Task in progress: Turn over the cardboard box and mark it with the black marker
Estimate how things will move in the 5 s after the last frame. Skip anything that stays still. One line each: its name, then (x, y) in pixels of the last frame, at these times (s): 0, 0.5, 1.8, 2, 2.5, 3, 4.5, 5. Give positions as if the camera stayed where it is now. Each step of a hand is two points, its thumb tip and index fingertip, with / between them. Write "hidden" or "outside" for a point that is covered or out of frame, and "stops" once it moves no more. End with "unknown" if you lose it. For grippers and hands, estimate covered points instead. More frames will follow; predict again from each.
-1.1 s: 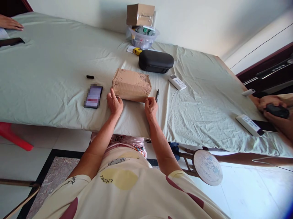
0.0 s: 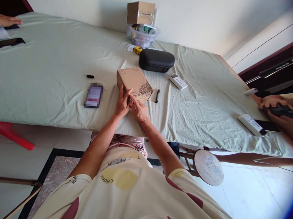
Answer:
left hand: (133, 99)/(132, 89) (130, 96)/(129, 90) (124, 92)/(123, 90) (125, 94)/(123, 92) (123, 93)/(120, 93) (135, 101)/(117, 86) (126, 96)/(122, 85) (123, 95)/(122, 84)
right hand: (131, 103)/(130, 96) (147, 97)/(150, 89) (142, 97)/(142, 93) (141, 97)/(141, 97) (135, 102)/(138, 98) (131, 103)/(133, 100) (155, 95)/(158, 91) (156, 94)/(154, 98)

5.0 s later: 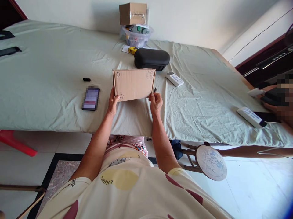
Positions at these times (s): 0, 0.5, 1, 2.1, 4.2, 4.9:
cardboard box with doodles: (134, 84) (139, 88) (141, 88) (136, 87) stops
left hand: (119, 96)/(118, 85) (124, 102)/(118, 86) (126, 106)/(121, 88) (126, 102)/(118, 91) (119, 92)/(116, 83) (118, 91)/(118, 82)
right hand: (152, 93)/(151, 97) (159, 92)/(155, 98) (163, 93)/(162, 89) (134, 96)/(137, 86) (149, 90)/(150, 82) (154, 96)/(156, 93)

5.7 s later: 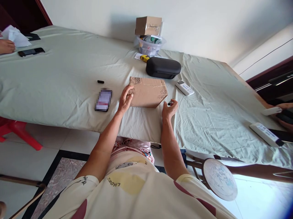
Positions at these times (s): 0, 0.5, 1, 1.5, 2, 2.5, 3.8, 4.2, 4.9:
black marker: (170, 103) (178, 101) (176, 102) (160, 102) (143, 103) (139, 104) (170, 103) stops
smartphone with lit screen: (103, 100) (103, 100) (103, 100) (103, 100) (103, 100) (103, 100) (104, 98) (104, 99) (127, 96)
right hand: (165, 102)/(170, 100) (178, 102)/(179, 97) (175, 101)/(175, 97) (155, 104)/(156, 94) (138, 104)/(137, 98) (135, 106)/(133, 100) (161, 102)/(164, 100) (174, 100)/(175, 97) (145, 117)/(139, 110)

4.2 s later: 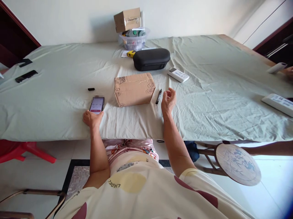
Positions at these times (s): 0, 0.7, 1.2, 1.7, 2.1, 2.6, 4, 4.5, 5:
cardboard box with doodles: (134, 89) (134, 89) (134, 89) (134, 89) (134, 89) (134, 89) (129, 88) (127, 88) (125, 87)
smartphone with lit screen: (97, 105) (114, 98) (124, 103) (100, 99) (95, 107) (94, 109) stops
left hand: (102, 112)/(90, 111) (124, 108)/(108, 102) (132, 112)/(117, 107) (109, 109)/(93, 105) (101, 114)/(89, 112) (123, 95)/(118, 87) (121, 95)/(116, 88) (120, 96)/(113, 89) (143, 93)/(145, 85)
right hand: (165, 91)/(167, 88) (135, 115)/(130, 109) (131, 119)/(131, 120) (139, 106)/(136, 104) (148, 97)/(145, 99) (137, 96)/(132, 91) (146, 96)/(146, 96) (145, 100)/(144, 100) (144, 101)/(144, 101)

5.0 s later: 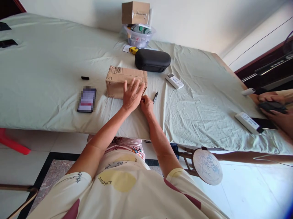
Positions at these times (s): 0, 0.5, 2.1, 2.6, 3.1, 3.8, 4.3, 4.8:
cardboard box with doodles: (125, 82) (125, 82) (131, 80) (130, 80) (129, 78) (128, 74) stops
left hand: (141, 92)/(145, 84) (145, 89)/(148, 88) (119, 77)/(118, 67) (119, 86)/(111, 73) (120, 92)/(115, 86) (123, 95)/(114, 83) (127, 98)/(114, 84) (123, 94)/(112, 84)
right hand: (140, 100)/(140, 101) (140, 100)/(140, 100) (145, 79)/(145, 71) (142, 91)/(140, 85) (136, 100)/(138, 89) (137, 95)/(137, 95) (130, 96)/(138, 92) (137, 93)/(137, 92)

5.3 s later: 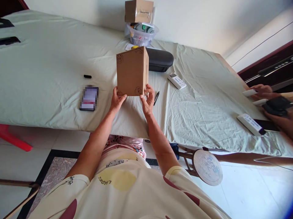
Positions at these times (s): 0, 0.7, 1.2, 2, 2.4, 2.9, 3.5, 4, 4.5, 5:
cardboard box with doodles: (132, 72) (136, 73) (141, 73) (141, 77) (142, 78) (142, 86) (139, 90) (138, 88) (135, 84) (134, 82)
left hand: (126, 94)/(120, 84) (128, 97)/(126, 88) (126, 94)/(127, 84) unknown
right hand: (139, 94)/(140, 89) (131, 97)/(134, 94) (137, 96)/(135, 94) (137, 99)/(132, 97) (131, 102)/(127, 100) (148, 93)/(152, 89) (161, 91)/(157, 87) (159, 91)/(157, 86) (149, 95)/(147, 94) (143, 98)/(151, 87)

